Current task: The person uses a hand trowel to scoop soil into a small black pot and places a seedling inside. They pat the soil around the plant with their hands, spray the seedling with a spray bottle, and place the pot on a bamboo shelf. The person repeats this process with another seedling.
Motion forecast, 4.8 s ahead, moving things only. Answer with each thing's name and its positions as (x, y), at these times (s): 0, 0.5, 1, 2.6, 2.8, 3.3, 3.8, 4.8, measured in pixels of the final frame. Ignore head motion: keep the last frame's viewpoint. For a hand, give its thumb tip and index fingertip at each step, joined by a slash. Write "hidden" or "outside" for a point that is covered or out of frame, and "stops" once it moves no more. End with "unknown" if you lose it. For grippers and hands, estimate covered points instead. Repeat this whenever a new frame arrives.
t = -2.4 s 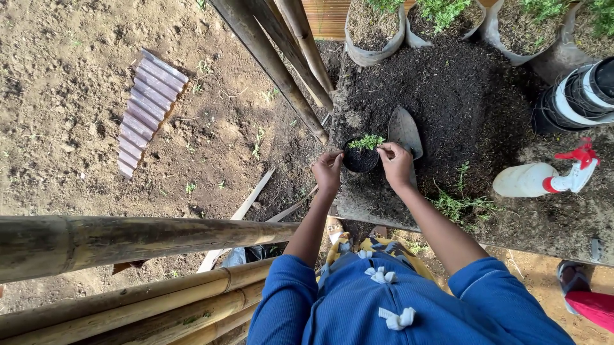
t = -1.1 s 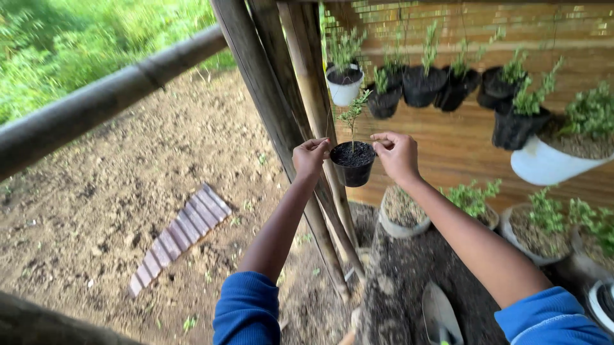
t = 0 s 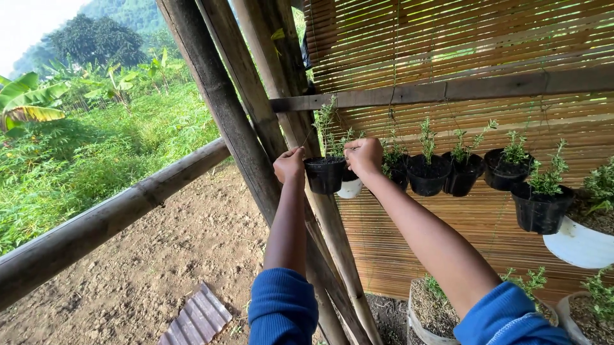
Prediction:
left hand: (305, 149)/(298, 150) (309, 159)/(303, 156) (320, 171)/(314, 182) (293, 167)/(298, 180) (287, 172)/(296, 184) (338, 332)/(354, 309) outside outside
right hand: (349, 152)/(345, 147) (346, 161)/(342, 155) (339, 165)/(335, 160) unknown

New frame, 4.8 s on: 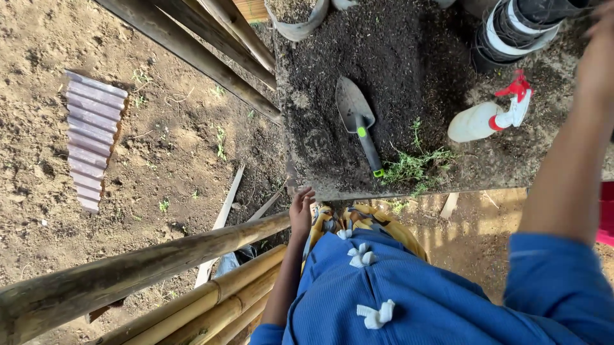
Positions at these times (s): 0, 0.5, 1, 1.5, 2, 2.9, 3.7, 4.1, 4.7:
small black plastic pot: (561, 8) (563, 9) (446, 94) (334, 176) (335, 178) (301, 178) (330, 160) (331, 161) (326, 157)
hand trowel with grey and green handle: (359, 121) (359, 121) (359, 121) (359, 121) (369, 137) (351, 146) (422, 81) (431, 44) (417, 49)
left hand: (307, 195)/(310, 184) (300, 213)/(302, 204) (303, 197)/(306, 186) (321, 179)/(313, 167) (320, 186)/(316, 177) (290, 194)/(284, 187) (309, 178)/(306, 169) (317, 170)/(313, 160) (311, 167)/(307, 155)
right hand: (598, 15)/(581, 22) (563, 3)/(579, 5) unknown

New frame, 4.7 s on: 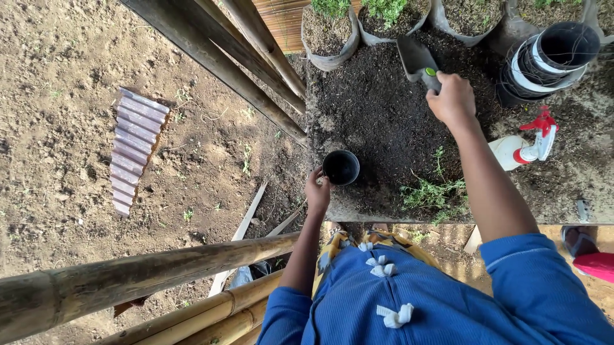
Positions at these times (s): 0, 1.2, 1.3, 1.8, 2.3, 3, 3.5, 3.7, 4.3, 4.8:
small black plastic pot: (341, 168) (341, 155) stops
hand trowel with grey and green handle: (425, 68) (392, 151) (395, 153) (383, 162) (380, 148) (397, 120) (395, 143) (403, 153) (382, 155) (395, 163)
right hand: (430, 94)/(436, 78) (399, 177)/(404, 159) (404, 179)/(406, 161) (410, 180)/(398, 164) (404, 161)/(403, 162) (399, 147)/(408, 135) (401, 170)/(408, 156) (412, 185)/(415, 168) (391, 181)/(392, 164) (412, 196)/(410, 175)

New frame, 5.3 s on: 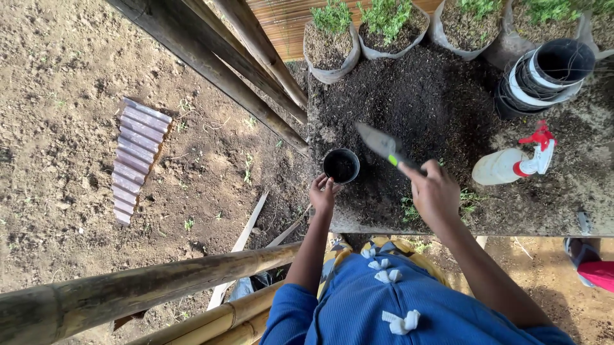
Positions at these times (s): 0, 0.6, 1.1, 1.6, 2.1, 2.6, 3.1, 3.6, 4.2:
hand trowel with grey and green handle: (389, 152) (407, 144) (386, 164) (394, 169) (374, 174) (390, 199) (378, 161) (390, 169) (400, 174)
right hand: (416, 178)/(402, 166) (425, 174)/(417, 158) (394, 190)/(398, 176) (404, 202)/(406, 183) (405, 204)/(391, 190) (405, 230)/(405, 213) (386, 184)/(388, 170) (407, 204)/(406, 185) (415, 207)/(415, 191)

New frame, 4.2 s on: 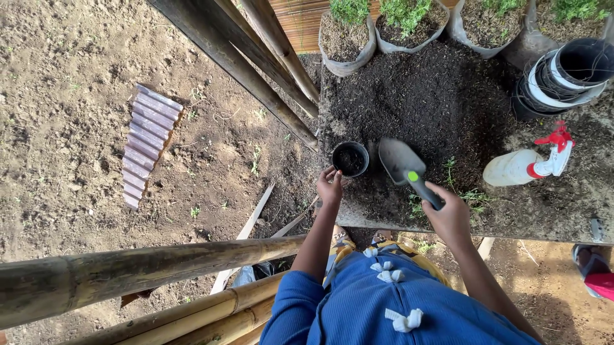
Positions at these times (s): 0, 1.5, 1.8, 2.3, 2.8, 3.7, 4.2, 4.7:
small black plastic pot: (350, 159) (350, 160) (350, 160) (349, 161) (350, 160) (348, 159) (331, 162) (348, 159)
hand trowel with grey and green handle: (409, 171) (388, 166) (408, 178) (387, 153) (397, 166) (392, 179) (362, 162) (399, 162)
left hand: (339, 172)/(333, 167) (338, 172)/(333, 168) (339, 172)/(333, 168) (338, 172)/(333, 168) (340, 171)/(334, 168) (339, 169)/(333, 165) (325, 176)/(318, 170) (336, 169)/(331, 163)
right hand: (422, 205)/(423, 188) (413, 200)/(403, 186) (424, 211)/(425, 194) (394, 179)/(399, 166) (412, 202)/(413, 184) (413, 216)/(413, 198) (384, 176)/(384, 168) (423, 185)/(421, 177)

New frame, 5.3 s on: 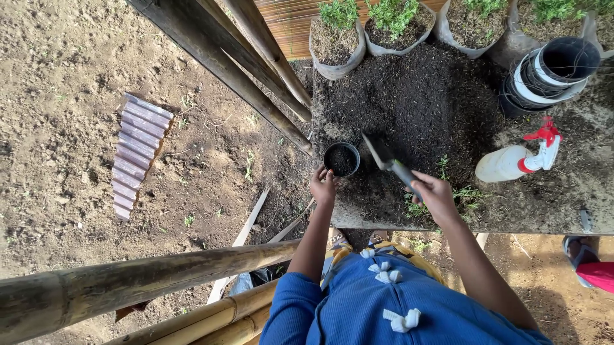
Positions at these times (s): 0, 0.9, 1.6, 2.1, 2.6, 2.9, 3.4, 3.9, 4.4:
hand trowel with grey and green handle: (389, 165) (391, 164) (388, 160) (391, 172) (392, 154) (391, 169) (372, 173) (388, 170) (381, 145)
left hand: (329, 171)/(322, 165) (330, 169)/(322, 164) (329, 169)/(322, 164) (330, 169)/(322, 164) (327, 176)/(322, 169) (333, 183)/(323, 171) (334, 187)/(322, 174) stops
right hand: (412, 186)/(413, 175) (404, 196)/(405, 181) (409, 198)/(403, 182) (397, 202)/(404, 189) (400, 187)/(407, 172) (412, 206)/(412, 184) (401, 206)/(392, 188) (406, 212)/(407, 191) (389, 170)/(395, 158)

